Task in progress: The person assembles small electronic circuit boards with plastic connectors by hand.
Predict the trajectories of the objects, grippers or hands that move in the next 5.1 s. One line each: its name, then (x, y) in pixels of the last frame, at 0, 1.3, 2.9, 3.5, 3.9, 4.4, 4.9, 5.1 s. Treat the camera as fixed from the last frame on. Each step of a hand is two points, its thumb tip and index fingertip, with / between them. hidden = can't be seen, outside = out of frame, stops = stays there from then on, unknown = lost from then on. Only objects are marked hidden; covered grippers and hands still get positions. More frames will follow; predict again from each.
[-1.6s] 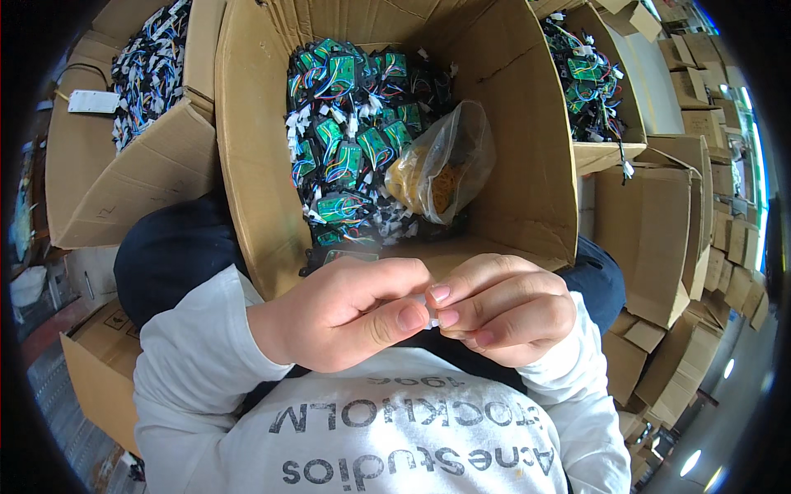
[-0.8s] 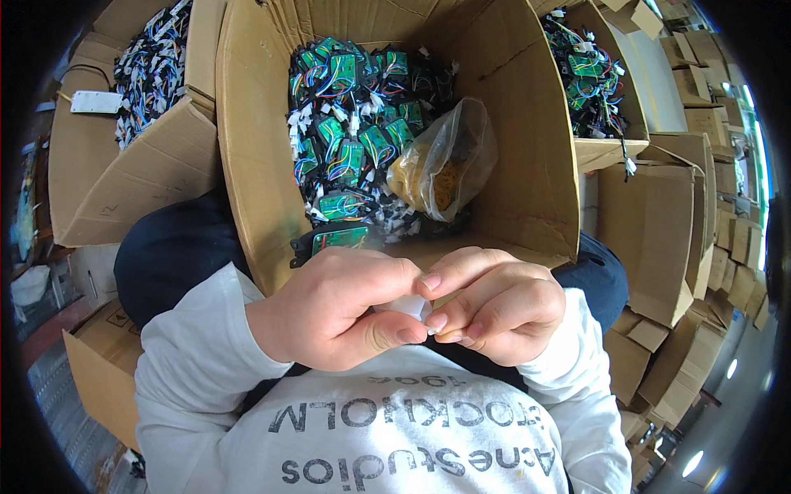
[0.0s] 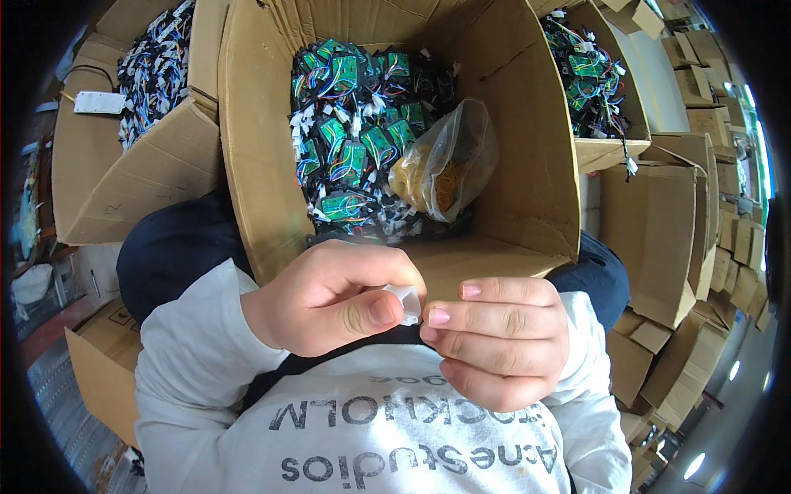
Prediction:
green circuit board module with wires and white connector: (342, 238) (353, 255) (353, 259) (346, 245) (342, 238) (347, 241) (338, 237) (329, 231)
left hand: (398, 320)/(411, 310) (405, 344)/(407, 355) (392, 373)/(413, 350) (388, 376)/(406, 335) (389, 372)/(405, 324) (392, 368)/(414, 318) (408, 362)/(400, 318) (411, 358)/(403, 310)
right hand: (455, 363)/(457, 368) (454, 389)/(454, 389) (443, 395)/(443, 395) (444, 399)/(445, 394) (450, 389)/(439, 388) (474, 362)/(459, 371) (428, 349)/(425, 339) (436, 342)/(434, 335)

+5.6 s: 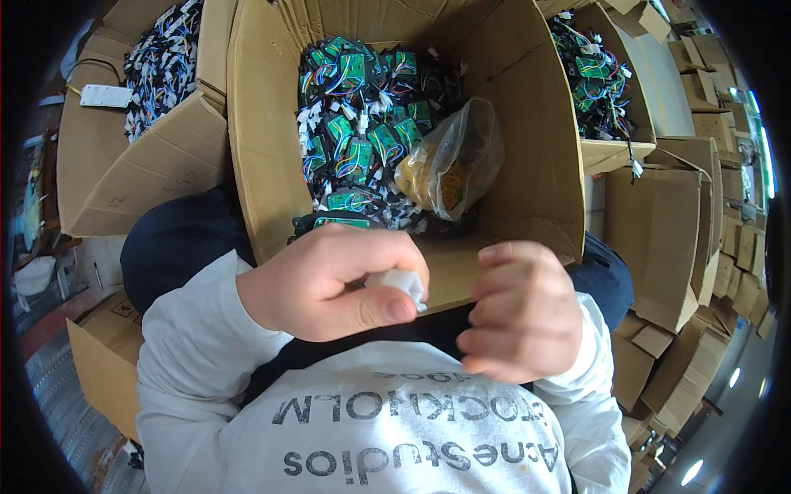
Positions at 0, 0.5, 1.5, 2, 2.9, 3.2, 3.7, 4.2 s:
green circuit board module with wires and white connector: (339, 222) (347, 234) (349, 247) (350, 246) (349, 240) (355, 249) (357, 252) (355, 258)
left hand: (416, 334)/(412, 297) (410, 311)/(395, 322) (412, 340)/(383, 341) (403, 352)/(395, 341) (403, 317)/(398, 332) (409, 339)/(396, 335) (418, 339)/(400, 340) (427, 339)/(397, 350)
right hand: (466, 348)/(471, 335) (447, 373)/(440, 358) (450, 374)/(443, 365) (445, 381)/(446, 373) (439, 378)/(433, 367) (433, 381)/(430, 373) (437, 373)/(432, 371) (438, 373)/(431, 372)

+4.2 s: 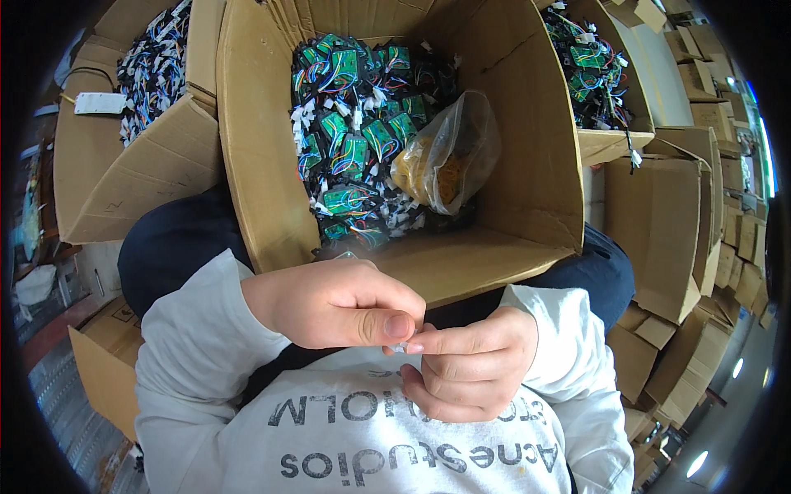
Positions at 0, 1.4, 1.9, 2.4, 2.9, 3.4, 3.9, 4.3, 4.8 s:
green circuit board module with wires and white connector: (346, 253) (355, 240) (351, 240) (347, 247) (352, 248) (357, 241) (362, 239) (337, 228) (342, 231)
left hand: (418, 335)/(391, 347) (405, 359)/(401, 326) (410, 322)/(404, 316) (410, 305)/(405, 332) (410, 327)/(408, 329) (409, 339)/(402, 320) (416, 333)/(403, 316) (427, 312)/(408, 298) (420, 309)/(403, 304)
right hand: (434, 371)/(427, 370) (430, 405)/(443, 397) (432, 390)/(433, 386) (422, 363)/(421, 362) (421, 378)/(420, 373) (427, 397)/(427, 388) (451, 406)/(455, 393) (419, 327)/(431, 316) (427, 326)/(433, 322)

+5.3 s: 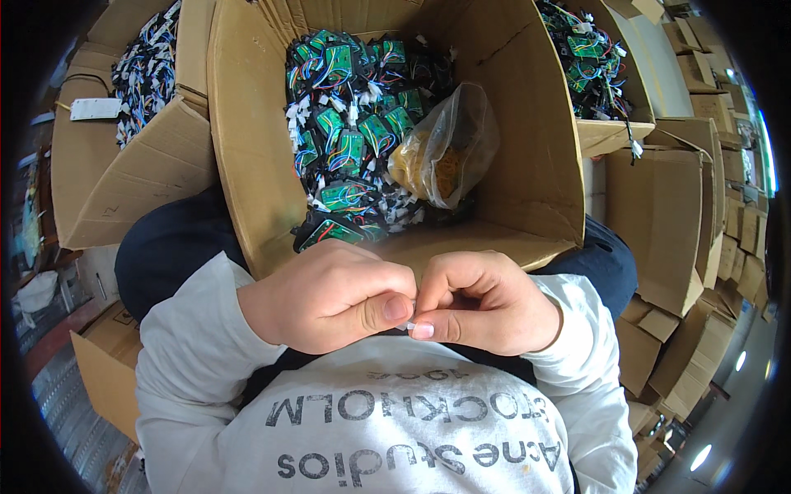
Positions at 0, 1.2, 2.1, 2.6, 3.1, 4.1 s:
green circuit board module with wires and white connector: (334, 232) (206, 275) (149, 193) (118, 171) (106, 249) (206, 197)
left hand: (415, 318)/(397, 310) (396, 403)/(452, 396) (144, 453)/(113, 396) (63, 242)/(112, 188) (68, 337)/(74, 273) (222, 231)/(218, 219)
right hand: (413, 333)/(433, 330) (466, 205)/(439, 190) (452, 184)/(450, 181) (448, 182)/(450, 181) (458, 154)/(458, 151) (345, 52)/(350, 24)

